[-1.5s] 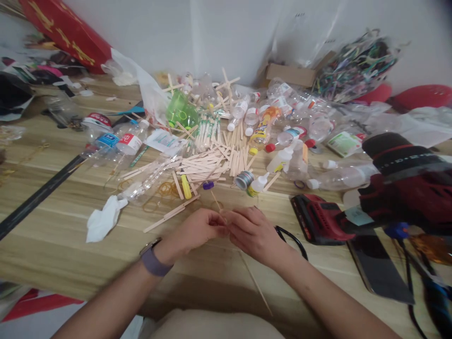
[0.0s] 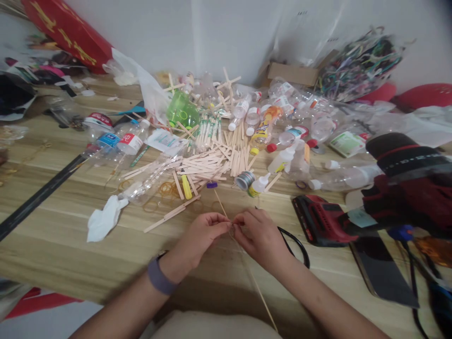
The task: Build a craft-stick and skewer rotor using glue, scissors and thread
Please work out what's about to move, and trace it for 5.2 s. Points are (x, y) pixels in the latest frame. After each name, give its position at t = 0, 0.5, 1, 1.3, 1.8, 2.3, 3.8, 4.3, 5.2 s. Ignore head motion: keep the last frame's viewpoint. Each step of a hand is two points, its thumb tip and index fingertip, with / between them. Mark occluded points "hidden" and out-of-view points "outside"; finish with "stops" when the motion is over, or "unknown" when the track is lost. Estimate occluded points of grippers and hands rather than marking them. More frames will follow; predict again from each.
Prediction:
wooden skewer rotor with purple cap: (238, 245) (239, 245) (238, 242) (241, 246) (240, 243) (235, 239) (221, 231) (225, 235) (229, 232)
thin piece of thread: (233, 224) (233, 226) (233, 222) (234, 227) (234, 228) (228, 216) (228, 235) (233, 246) (227, 214)
left hand: (235, 224)/(230, 228) (236, 224)/(230, 230) (228, 225)/(227, 232) (226, 230)/(233, 234) (226, 230)/(233, 240) (222, 216)/(228, 223) (223, 219)/(219, 240) (227, 223)/(224, 245) (220, 213)/(215, 232)
right hand: (237, 224)/(235, 228) (236, 226)/(236, 231) (242, 218)/(248, 225) (239, 210)/(244, 218) (236, 215)/(243, 225) (225, 211)/(230, 213) (227, 204)/(226, 211) (231, 207)/(227, 213) (233, 215)/(232, 223)

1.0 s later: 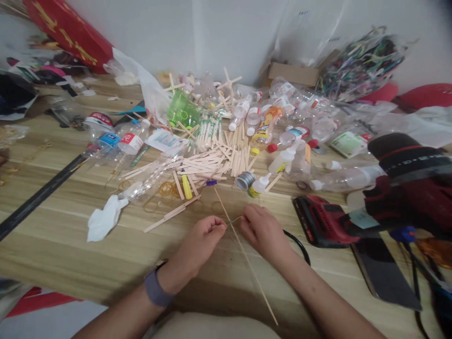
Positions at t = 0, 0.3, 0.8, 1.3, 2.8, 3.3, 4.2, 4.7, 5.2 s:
wooden skewer rotor with purple cap: (239, 243) (241, 246) (241, 244) (235, 239) (221, 232) (225, 236) (229, 233) (222, 231) (220, 231)
thin piece of thread: (233, 222) (235, 227) (234, 228) (229, 217) (228, 235) (234, 247) (227, 214) (227, 213) (224, 204)
left hand: (228, 225)/(227, 232) (226, 231)/(234, 235) (226, 231)/(234, 240) (222, 217)/(229, 223) (223, 220)/(219, 241) (227, 223)/(224, 246) (220, 213)/(215, 232) (226, 201)/(213, 214) (223, 191)/(213, 202)
right hand: (242, 218)/(248, 226) (240, 210)/(244, 218) (237, 216)/(244, 226) (226, 212)/(230, 213) (228, 204)/(226, 211) (232, 208)/(227, 213) (233, 215)/(233, 223) (232, 219)/(235, 229) (229, 206)/(229, 213)

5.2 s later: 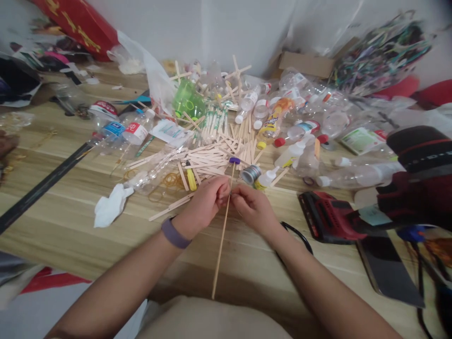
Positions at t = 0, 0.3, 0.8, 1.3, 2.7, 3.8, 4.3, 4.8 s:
wooden skewer rotor with purple cap: (225, 222) (223, 217) (223, 224) (218, 213) (238, 219) (215, 210) (215, 206) (213, 196)
thin piece of thread: (230, 196) (228, 196) (227, 191) (222, 185) (227, 192) (226, 199) (238, 210) (236, 210)
left hand: (229, 183)/(219, 194) (229, 183)/(218, 193) (223, 177)/(213, 197) (216, 187)/(219, 181) (229, 190)/(227, 194) (221, 184)/(217, 187) (220, 183)/(212, 187) (215, 176)/(212, 181)
right hand: (234, 198)/(234, 205) (228, 193)/(230, 201) (224, 187)/(227, 197) (221, 182)/(227, 193) (223, 190)/(222, 200) (203, 219)/(210, 238) (206, 220)/(212, 238) (202, 250)/(202, 250)

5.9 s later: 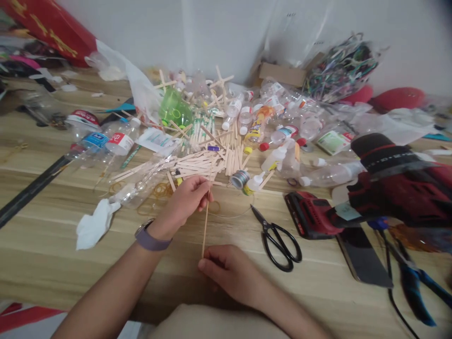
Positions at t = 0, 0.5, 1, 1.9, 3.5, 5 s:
wooden skewer rotor with purple cap: (208, 202) (205, 209) (209, 213) (199, 218) (208, 226) (206, 228)
white glue bottle with yellow label: (254, 184) (253, 185) (254, 193) (235, 196) (257, 209) (237, 215)
thin piece of thread: (230, 213) (221, 214) (225, 214) hidden (217, 206) (217, 206)
left hand: (211, 184)/(210, 192) (214, 191)/(210, 199) (219, 195)/(215, 201) (214, 193)/(212, 203) (219, 202)/(215, 216) (220, 201)/(215, 217)
right hand: (199, 262)/(206, 278) (250, 193)/(261, 184) (245, 203)/(250, 199) (250, 198)/(239, 194) (252, 215)/(259, 198) (233, 224)/(243, 206)

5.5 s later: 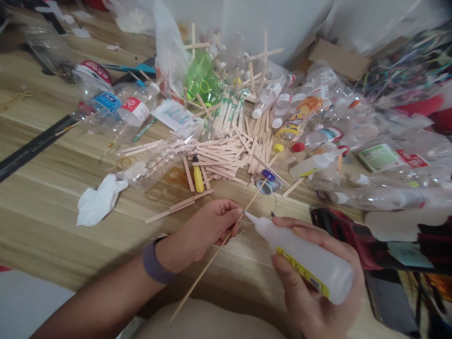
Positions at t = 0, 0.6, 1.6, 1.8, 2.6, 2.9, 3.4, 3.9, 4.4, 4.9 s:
white glue bottle with yellow label: (308, 259) (306, 260) (310, 263) (309, 265) (315, 266) (319, 264) (322, 267) (317, 266) (320, 271) (323, 275)
right hand: (268, 249)/(292, 232) (268, 249)/(293, 237) (273, 250)/(294, 241) (271, 253)/(293, 243) (274, 253)/(296, 241) (274, 254)/(303, 237) (276, 253)/(304, 237) (273, 252)/(297, 236) (274, 250)/(299, 237) (273, 256)/(299, 241)

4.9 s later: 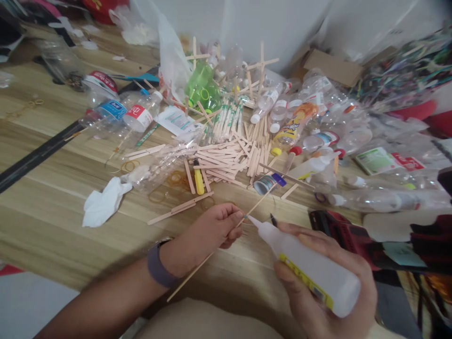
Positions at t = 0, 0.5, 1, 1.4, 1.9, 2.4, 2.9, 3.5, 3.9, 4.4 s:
wooden skewer rotor with purple cap: (230, 234) (233, 232) (233, 232) (228, 233) (225, 233) (226, 233) (225, 229) (228, 226) (230, 229) (241, 235)
white glue bottle with yellow label: (314, 267) (319, 251) (322, 254) (313, 253) (335, 269) (320, 262) (326, 247) (312, 212) stops
thin piece of thread: (245, 218) (245, 219) (246, 218) (243, 217) (244, 235) (244, 236) (252, 230) (257, 228) (246, 228) (252, 226)
left hand: (251, 212)/(240, 224) (245, 211)/(239, 224) (247, 211)/(241, 223) (250, 210)/(240, 219) (251, 217)/(238, 217) (252, 217)/(239, 219) (250, 209)/(233, 215) (248, 206)/(234, 214) (246, 208)/(239, 216) (250, 218)/(245, 226)
right hand: (270, 254)/(293, 238) (286, 245)/(311, 228) (290, 246)/(309, 230) (284, 251)/(307, 232) (286, 261)/(313, 239) (278, 260)/(308, 239) (323, 252)/(327, 241) (295, 210)/(304, 208) (306, 244)/(313, 233) (256, 229)/(251, 227)

